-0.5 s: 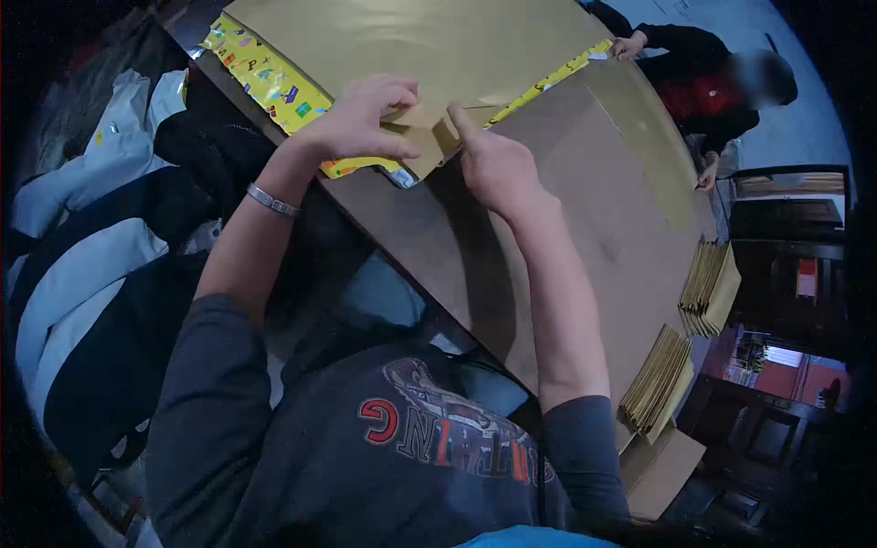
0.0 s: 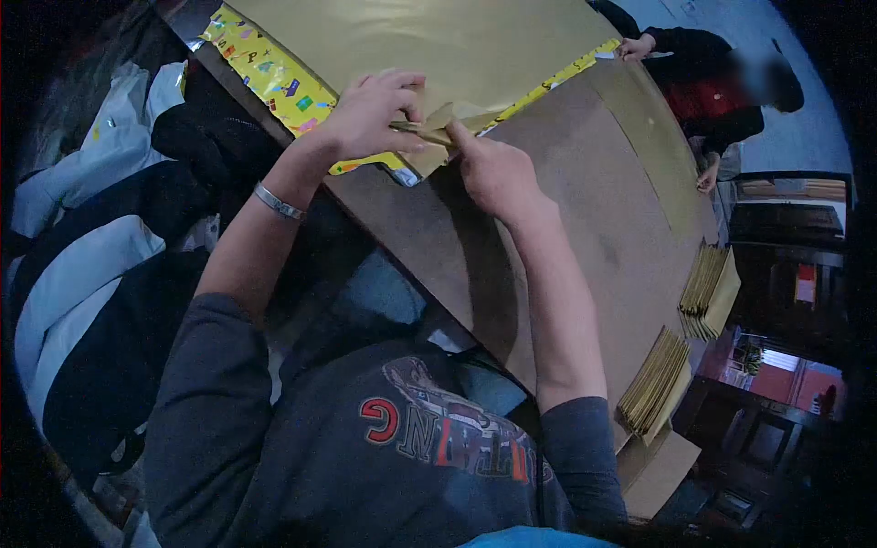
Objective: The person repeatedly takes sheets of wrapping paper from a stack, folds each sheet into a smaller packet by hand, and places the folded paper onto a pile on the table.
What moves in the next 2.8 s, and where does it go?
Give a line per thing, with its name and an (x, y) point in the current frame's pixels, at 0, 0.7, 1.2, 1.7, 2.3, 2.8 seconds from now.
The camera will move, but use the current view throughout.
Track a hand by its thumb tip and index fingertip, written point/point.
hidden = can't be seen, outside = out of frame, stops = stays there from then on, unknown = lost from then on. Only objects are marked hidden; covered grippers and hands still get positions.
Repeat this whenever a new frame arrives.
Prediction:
gold wrapping paper sheet: (408, 30) (417, 21) (415, 27) (421, 31) (439, 16) (493, 28)
left hand: (414, 147)/(406, 118) (413, 153)/(423, 97) (421, 149)/(405, 125) (421, 114)/(423, 92) (419, 109)/(429, 90) (456, 180)/(482, 173)
right hand: (469, 158)/(448, 117) (464, 161)/(449, 131) (466, 160)/(447, 116) (478, 157)/(474, 130) (474, 166)/(467, 122) (587, 169)/(584, 163)

